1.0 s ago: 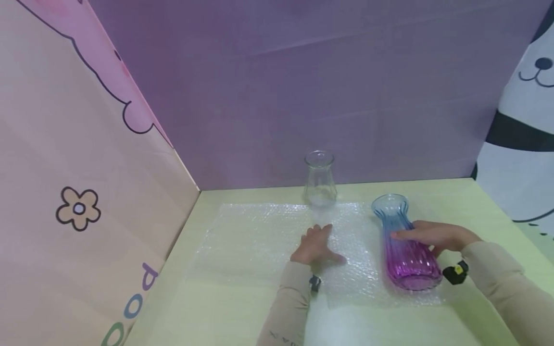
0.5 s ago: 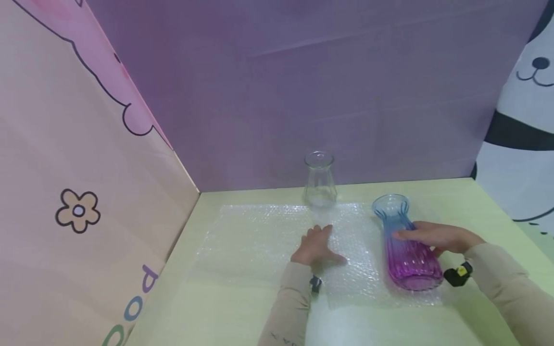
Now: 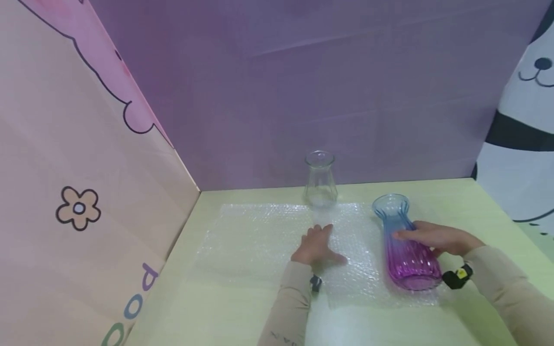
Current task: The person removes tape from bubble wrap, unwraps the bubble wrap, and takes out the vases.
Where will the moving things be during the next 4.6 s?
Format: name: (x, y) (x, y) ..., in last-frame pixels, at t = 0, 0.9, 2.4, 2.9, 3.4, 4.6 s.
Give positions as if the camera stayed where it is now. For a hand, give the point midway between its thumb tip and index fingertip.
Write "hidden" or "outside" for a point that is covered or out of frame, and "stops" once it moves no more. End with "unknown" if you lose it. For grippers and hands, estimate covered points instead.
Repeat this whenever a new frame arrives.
blue and purple glass vase: (404, 245) (402, 225) (410, 186) (408, 185) (406, 184) (405, 182)
right hand: (407, 228) (403, 211) (405, 183) unknown

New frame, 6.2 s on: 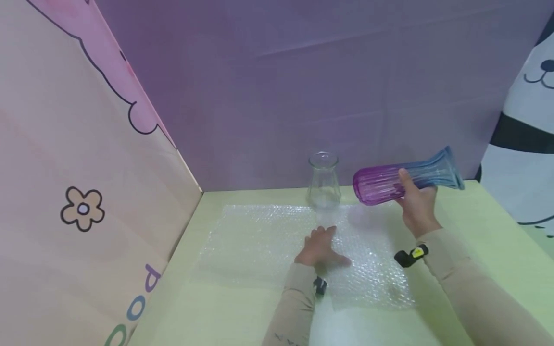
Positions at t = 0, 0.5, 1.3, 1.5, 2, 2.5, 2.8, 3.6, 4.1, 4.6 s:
blue and purple glass vase: (406, 179) (405, 178) (401, 175) (399, 175) (397, 176) (395, 178) (395, 178) (394, 180) (392, 179) (387, 176)
right hand: (410, 168) (411, 168) (411, 167) (409, 168) (407, 168) (400, 169) (400, 170) (399, 171) (396, 172) (391, 169)

